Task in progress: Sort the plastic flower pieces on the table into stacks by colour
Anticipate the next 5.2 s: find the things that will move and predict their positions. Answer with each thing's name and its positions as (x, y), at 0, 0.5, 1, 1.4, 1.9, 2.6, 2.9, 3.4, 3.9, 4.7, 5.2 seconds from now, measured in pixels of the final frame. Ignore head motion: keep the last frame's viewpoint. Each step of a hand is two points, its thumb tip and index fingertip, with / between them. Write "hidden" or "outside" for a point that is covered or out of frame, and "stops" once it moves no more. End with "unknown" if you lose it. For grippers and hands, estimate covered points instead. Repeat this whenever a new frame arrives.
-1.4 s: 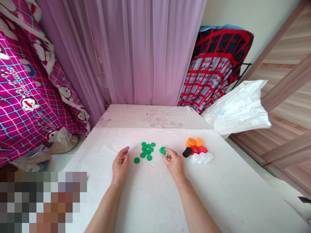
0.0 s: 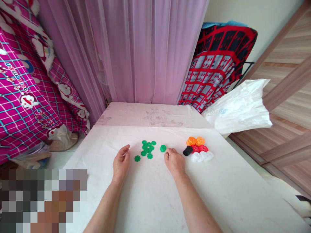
green plastic flower piece: (150, 156) (150, 157) (164, 147) (164, 146) (163, 148) (163, 148) (163, 148) hidden hidden hidden hidden
green plastic flower piece: (138, 158) (138, 158) (138, 158) (138, 158) (138, 158) (138, 159) (140, 161) (164, 148) stops
green plastic flower piece: (143, 153) (143, 153) (143, 153) (143, 153) (143, 153) (143, 153) (143, 153) (143, 153) (143, 153) (143, 158) (142, 160)
left hand: (130, 151)/(129, 147) (129, 150)/(129, 146) (129, 150)/(129, 147) (129, 151)/(129, 147) (127, 150)/(127, 146) (120, 150)/(120, 146) (121, 150)/(121, 146) (123, 149)/(123, 146) stops
right hand: (168, 153)/(166, 154) (149, 159)/(150, 156) (163, 149)/(164, 147) (164, 148)/(165, 146) (158, 156)/(157, 158) (137, 162)/(138, 157) (140, 162)/(140, 160) (163, 149)/(164, 148) (164, 147)/(165, 147) (140, 153)/(142, 145) (142, 165)/(143, 154)

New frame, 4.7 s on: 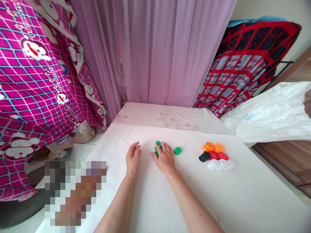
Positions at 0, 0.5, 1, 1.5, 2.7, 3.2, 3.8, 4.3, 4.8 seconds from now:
green plastic flower piece: hidden hidden hidden (165, 170) (179, 155) (178, 149) stops
right hand: (153, 152)/(156, 145) (155, 164)/(157, 153) (160, 169)/(160, 160) (163, 171)/(161, 165) (178, 157)/(178, 153) (179, 150)/(179, 147) (185, 155)/(180, 150) (184, 156)/(180, 151) (168, 170)/(169, 166)

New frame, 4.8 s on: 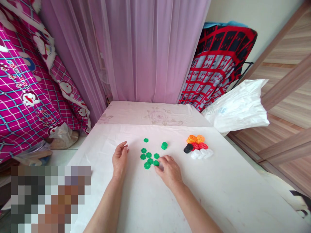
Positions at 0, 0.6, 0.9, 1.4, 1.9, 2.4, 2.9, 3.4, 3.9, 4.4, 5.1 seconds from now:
green plastic flower piece: (156, 163) (166, 143) (165, 143) (165, 144) (165, 144) hidden hidden hidden hidden hidden hidden
green plastic flower piece: (156, 156) (156, 156) (156, 156) (156, 156) (157, 156) (165, 143) (165, 143) (165, 143) (165, 143) hidden hidden
green plastic flower piece: (150, 161) (150, 161) (150, 161) (150, 161) (150, 161) (150, 161) (150, 161) (150, 161) (151, 161) (166, 143) (165, 143)
right hand: (157, 165)/(157, 162) (166, 144)/(167, 143) (166, 145)/(166, 144) (159, 160)/(158, 154) (158, 159)/(157, 157) (166, 144)/(167, 143) (167, 145)/(167, 143) (155, 164)/(153, 159) (151, 163)/(150, 160) (167, 144)/(167, 142) (163, 154)/(161, 153)

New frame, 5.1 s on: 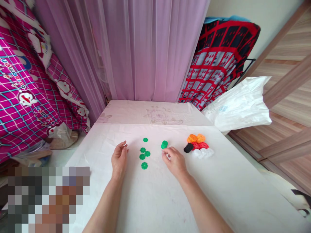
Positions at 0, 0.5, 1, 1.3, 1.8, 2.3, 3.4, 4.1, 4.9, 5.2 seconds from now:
green plastic flower piece: (144, 166) (145, 164) (166, 143) (165, 141) (165, 143) (165, 143) hidden hidden hidden hidden
green plastic flower piece: (147, 153) (147, 153) (147, 153) (147, 153) (147, 153) (147, 153) (165, 142) (165, 142) (165, 142) hidden
green plastic flower piece: (142, 157) (142, 157) (142, 157) (142, 157) (142, 157) (142, 157) (142, 157) (142, 157) (142, 161) (165, 143)
right hand: (163, 153)/(161, 152) (146, 166)/(145, 163) (166, 145)/(167, 143) (166, 143)/(166, 142) (167, 146)/(167, 143) (149, 157)/(148, 152) (166, 143)/(166, 142) (142, 160)/(145, 155) (143, 162)/(143, 160) (162, 146)/(163, 144)

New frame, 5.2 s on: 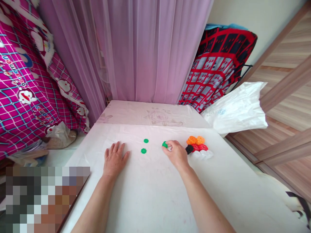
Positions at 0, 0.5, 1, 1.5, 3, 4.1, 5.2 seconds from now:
green plastic flower piece: (144, 151) (144, 151) (144, 151) (144, 155) (166, 143) hidden hidden
green plastic flower piece: (146, 140) (146, 140) (146, 140) (146, 140) (146, 141) (166, 143) (172, 143)
left hand: (127, 152)/(123, 144) (127, 152)/(123, 144) (127, 152)/(123, 144) (127, 152)/(123, 145) (126, 152)/(123, 145) (127, 152)/(123, 144) (166, 154)/(161, 145)
right hand: (163, 148)/(164, 146) (166, 144)/(168, 141) (146, 157)/(146, 151) (146, 157)/(145, 154) (146, 145)/(148, 142) (166, 144)/(167, 143) (183, 172)/(180, 174)

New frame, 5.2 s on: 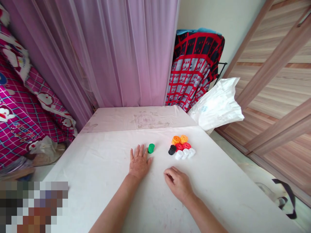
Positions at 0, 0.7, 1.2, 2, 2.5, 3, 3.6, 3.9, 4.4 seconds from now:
stack of green flower pieces: (151, 148) (151, 148) (155, 149) (158, 148) (164, 146) (167, 146) stops
left hand: (151, 158)/(148, 149) (152, 153)/(152, 151) (151, 154)/(152, 152) (154, 152)/(155, 151) (161, 150)/(162, 149) (163, 149)/(165, 140) (165, 150)/(170, 141) (162, 150)/(167, 140) (137, 159)/(140, 155)
right hand: (168, 174)/(165, 177) (165, 164)/(164, 155) (159, 157)/(157, 148) (160, 158)/(159, 149) (165, 178)/(161, 168) (168, 171)/(164, 170) (167, 172)/(162, 172) (168, 173)/(162, 172) (163, 161)/(158, 156)

